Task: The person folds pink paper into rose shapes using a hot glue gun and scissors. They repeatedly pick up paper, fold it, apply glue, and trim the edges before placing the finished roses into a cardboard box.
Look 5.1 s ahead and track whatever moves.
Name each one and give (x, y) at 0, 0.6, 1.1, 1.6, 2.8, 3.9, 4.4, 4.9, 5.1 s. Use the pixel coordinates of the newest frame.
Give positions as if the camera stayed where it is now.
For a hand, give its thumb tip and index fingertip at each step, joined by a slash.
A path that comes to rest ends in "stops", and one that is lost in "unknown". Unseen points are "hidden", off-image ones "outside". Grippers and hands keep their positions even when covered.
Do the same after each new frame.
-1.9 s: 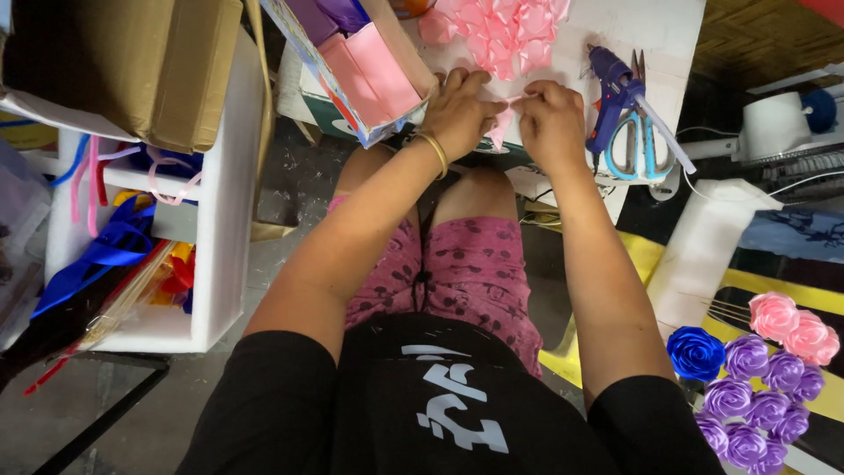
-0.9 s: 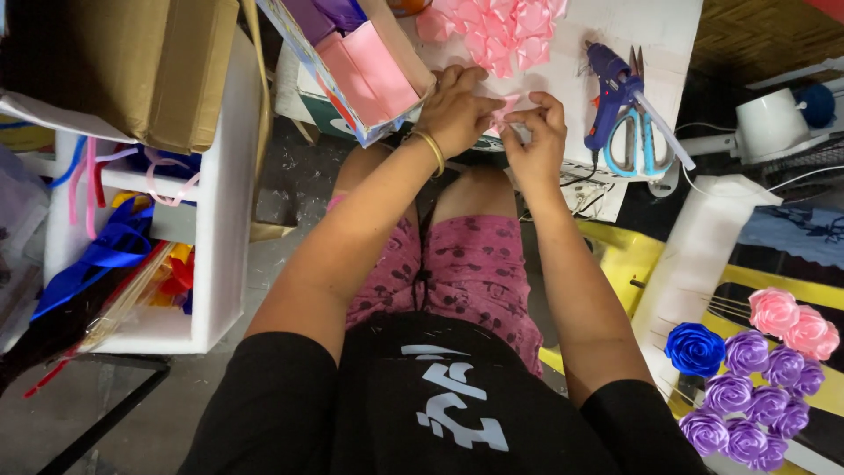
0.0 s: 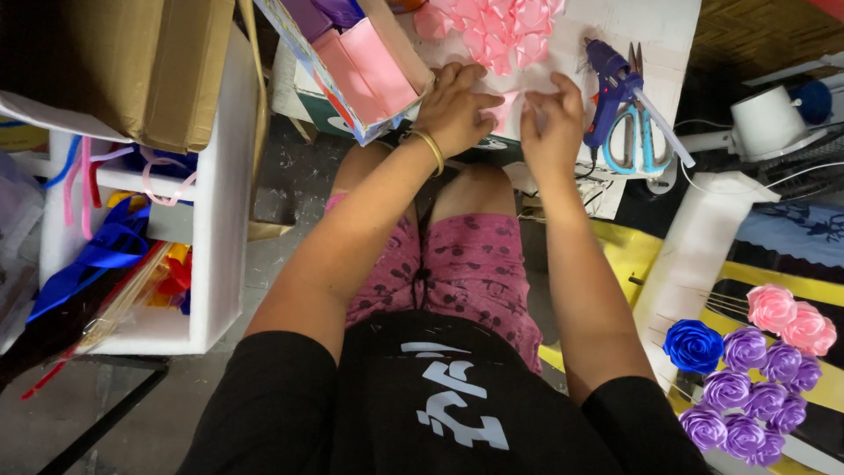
pink ribbon petal piece: (502, 111) (497, 111) (494, 111) (495, 113) (547, 405) (571, 462) (575, 451) (563, 432) (554, 427)
left hand: (491, 121)/(503, 102) (488, 120)/(498, 98) (489, 121)/(496, 100) (490, 118)/(496, 91) (553, 406)/(561, 408) (571, 463)/(567, 459) (580, 464)/(591, 432) (557, 424)/(555, 432) (554, 425)/(543, 425)
right hand: (530, 106)/(528, 95) (514, 97)/(516, 95) (511, 118)/(502, 111) (512, 131)/(500, 111) (553, 394)/(554, 394) (581, 457)/(577, 459) (596, 452)/(579, 449) (600, 403)/(581, 411) (689, 374)/(643, 349)

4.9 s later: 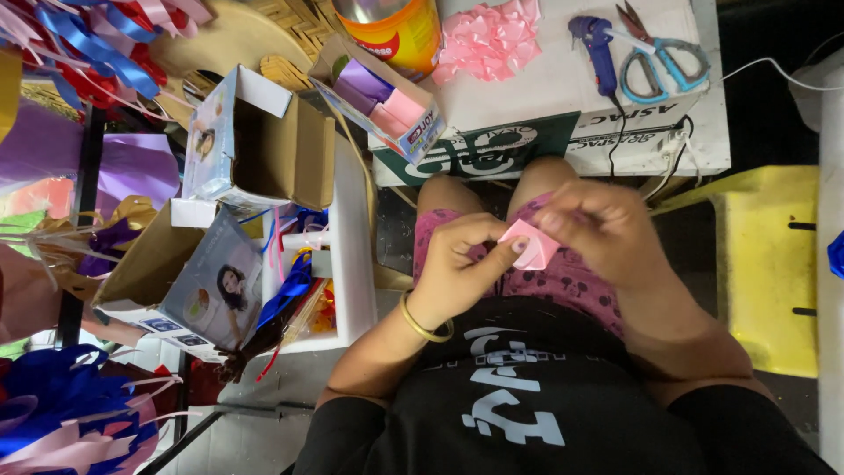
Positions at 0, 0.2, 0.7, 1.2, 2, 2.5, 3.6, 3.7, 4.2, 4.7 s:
pink ribbon petal piece: (530, 245) (522, 244) (509, 242) (504, 244) (541, 274) (538, 272) (471, 255) (469, 250) (482, 245) (499, 164)
blue-handled scissors: (657, 54) (657, 54) (655, 56) (719, 86) (579, 307) (572, 297) (700, 58) (684, 49) (664, 56) (664, 56)
left hand: (524, 241)/(524, 247) (516, 238)/(517, 248) (500, 228)/(504, 241) (489, 226)/(492, 234) (537, 255)/(535, 263) (534, 254)/(533, 261) (469, 244)/(483, 234) (464, 237)/(471, 231) (478, 237)/(479, 232) (420, 218)/(423, 213)
right hand: (546, 209)/(538, 225) (639, 173)/(616, 182) (675, 56)/(695, 41) (717, 100)/(723, 104) (585, 385)/(521, 274) (578, 369)/(536, 280) (688, 79)/(724, 66) (672, 65)/(706, 57) (632, 174)/(611, 164) (515, 161)/(513, 157)

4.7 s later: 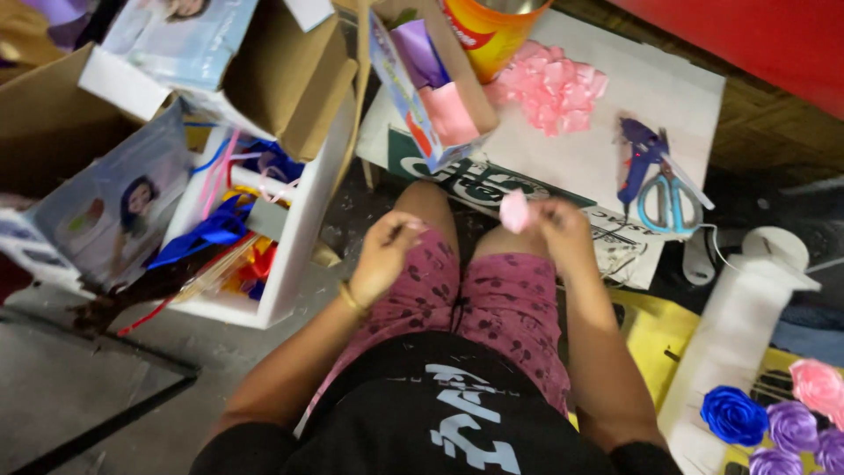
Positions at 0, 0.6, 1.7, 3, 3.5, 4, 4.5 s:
pink ribbon petal piece: hidden hidden (456, 106) (542, 167) stops
dark blue hot glue gun: (640, 154) (640, 154) (640, 154) (641, 153) (607, 175) (603, 174) (600, 181)
left hand: (417, 226)/(422, 222) (403, 248)/(399, 246) (460, 104)/(446, 99) (540, 182)/(546, 163) stops
right hand: (531, 217)/(530, 212) (533, 206)/(539, 200) (581, 382)/(577, 394) (627, 164)/(628, 163) (598, 186)/(606, 187) (592, 185)/(603, 180) (591, 192)/(600, 184)

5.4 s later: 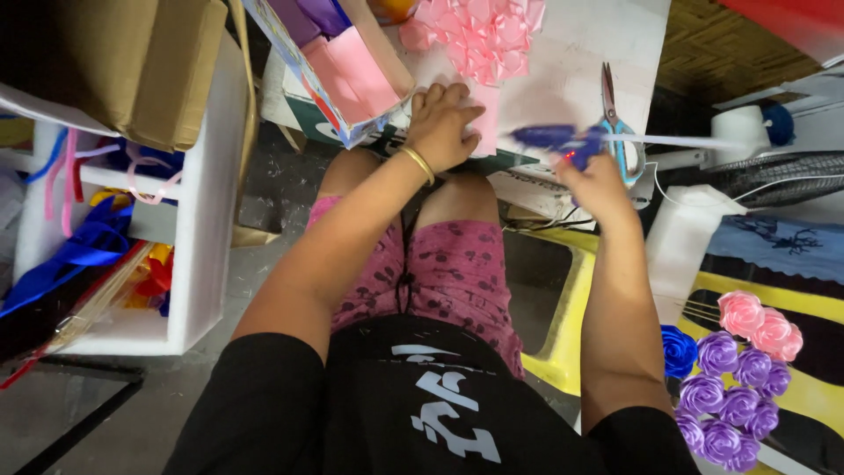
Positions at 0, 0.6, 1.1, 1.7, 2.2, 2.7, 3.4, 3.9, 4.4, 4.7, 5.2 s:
dark blue hot glue gun: (564, 141) (594, 91) (593, 98) stops
left hand: (476, 138)/(484, 112) (468, 147)/(481, 125) (481, 132)/(481, 128) (483, 133)/(480, 128) (481, 126)/(478, 116) (484, 133)/(482, 101) (481, 124)/(498, 100) (480, 123)/(493, 108) stops
right hand: (553, 158)/(555, 164) (581, 111)/(618, 99) (488, 165)/(493, 145) (479, 169)/(490, 140) (485, 162)/(489, 133) (500, 99)/(500, 89) (509, 104)/(505, 96) (510, 105)/(501, 96) (522, 121)/(505, 108) (491, 155)/(498, 138) (498, 142)/(498, 139)

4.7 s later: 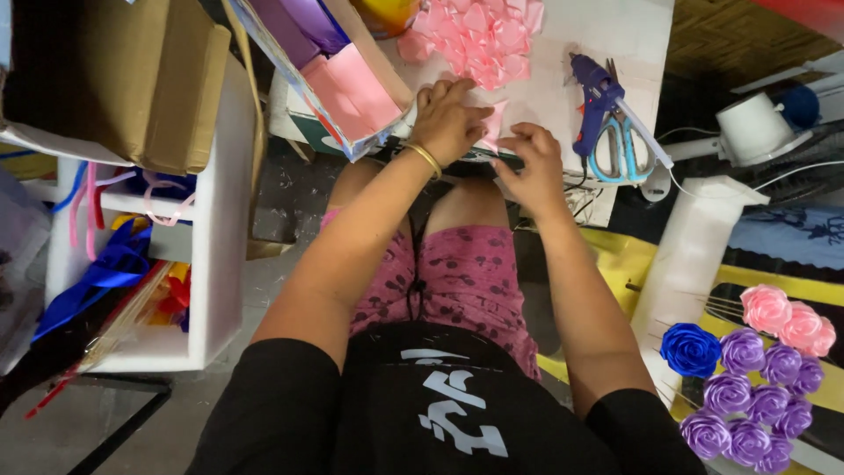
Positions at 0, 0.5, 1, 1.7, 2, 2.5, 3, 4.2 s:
pink ribbon petal piece: (492, 125) (493, 124) (493, 123) (493, 121) (490, 124) (490, 124) (487, 127) (522, 384)
left hand: (483, 130)/(492, 113) (483, 133)/(493, 114) (482, 134)/(493, 114) (484, 136)/(492, 113) (484, 136)/(492, 114) (485, 136)/(488, 115) (485, 137)/(489, 115) (531, 406)/(548, 380)
right hand: (491, 159)/(498, 142) (498, 146)/(498, 143) (493, 137)/(499, 128) (514, 110)/(510, 88) (506, 100)/(508, 107) (501, 117)/(501, 115) (513, 134)/(494, 123) (520, 372)/(532, 356)

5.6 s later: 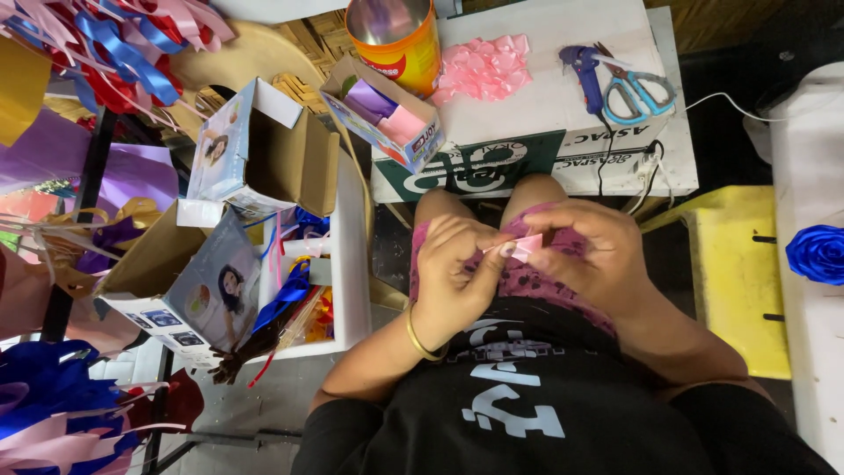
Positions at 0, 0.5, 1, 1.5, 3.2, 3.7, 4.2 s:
right hand: (519, 253)/(525, 226) (531, 237)/(536, 244) (534, 239)/(530, 217) (518, 241)/(524, 249) (535, 236)/(533, 236) (531, 245)/(522, 245) (534, 241)/(514, 252)

